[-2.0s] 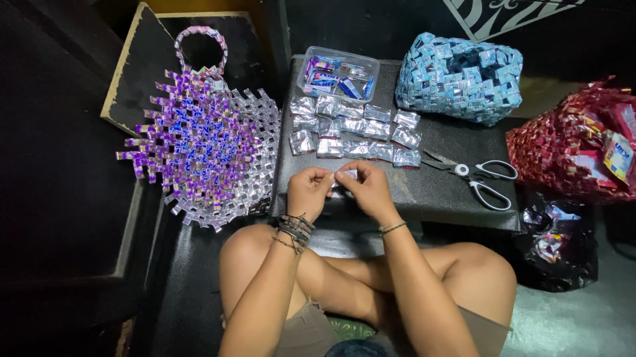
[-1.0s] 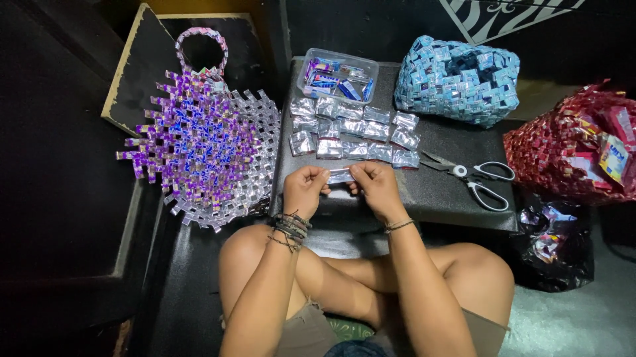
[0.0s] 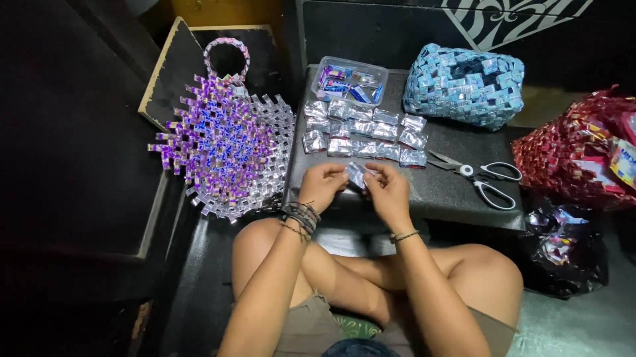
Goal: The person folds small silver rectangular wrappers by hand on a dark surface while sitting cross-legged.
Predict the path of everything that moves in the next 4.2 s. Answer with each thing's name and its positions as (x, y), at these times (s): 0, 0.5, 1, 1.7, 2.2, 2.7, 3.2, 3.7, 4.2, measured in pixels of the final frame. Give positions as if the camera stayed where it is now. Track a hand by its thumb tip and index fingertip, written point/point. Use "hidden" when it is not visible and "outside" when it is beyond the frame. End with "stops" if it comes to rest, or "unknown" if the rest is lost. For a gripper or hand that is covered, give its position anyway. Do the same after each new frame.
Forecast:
small silver foil wrapper: (356, 176) (368, 172) (371, 176) (371, 183) (369, 178) (368, 183) (369, 193) (373, 196) (375, 200)
left hand: (347, 176)/(344, 170) (357, 172)/(356, 165) (361, 177)/(359, 163) (360, 184)/(357, 171) (356, 175)/(357, 165) (360, 186)/(362, 170) (359, 184)/(371, 181) (354, 190)/(364, 185) (355, 197)/(364, 186)
right hand: (368, 176)/(368, 167) (381, 180)/(381, 174) (384, 177)/(382, 177) (382, 184)/(382, 186) (379, 180)/(377, 181) (377, 179)/(375, 183) (371, 202)/(388, 211) (367, 217)/(381, 202) (382, 209)/(395, 191)

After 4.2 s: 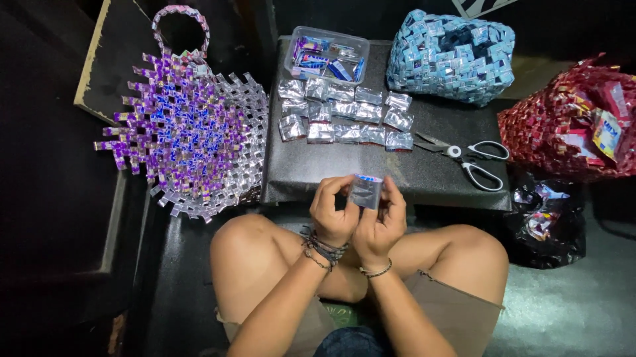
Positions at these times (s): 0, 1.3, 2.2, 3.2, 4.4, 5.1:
small silver foil wrapper: (366, 191) (380, 221) (388, 240) (379, 246) (383, 192) (352, 168)
left hand: (344, 189)/(354, 177) (369, 219)/(377, 210) (379, 239)/(383, 230) (364, 255)/(364, 249) (374, 189)/(378, 178) (349, 170)/(348, 167)
right hand: (373, 200)/(386, 180) (390, 220)/(387, 209) (399, 258)/(393, 244) (405, 253)/(422, 259) (386, 198)/(391, 175) (356, 168)/(359, 162)

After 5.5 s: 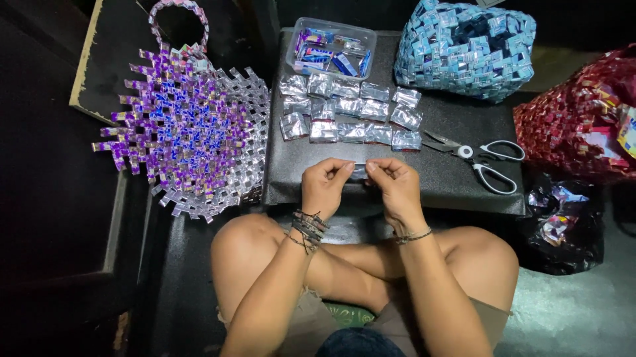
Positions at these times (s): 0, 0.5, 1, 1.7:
left hand: (350, 166)/(353, 166) (346, 165)/(348, 164) (353, 169)/(352, 168) (344, 168)/(342, 155)
right hand: (367, 165)/(368, 162) (381, 157)/(370, 158) (365, 167)/(366, 164) (371, 165)/(367, 161)

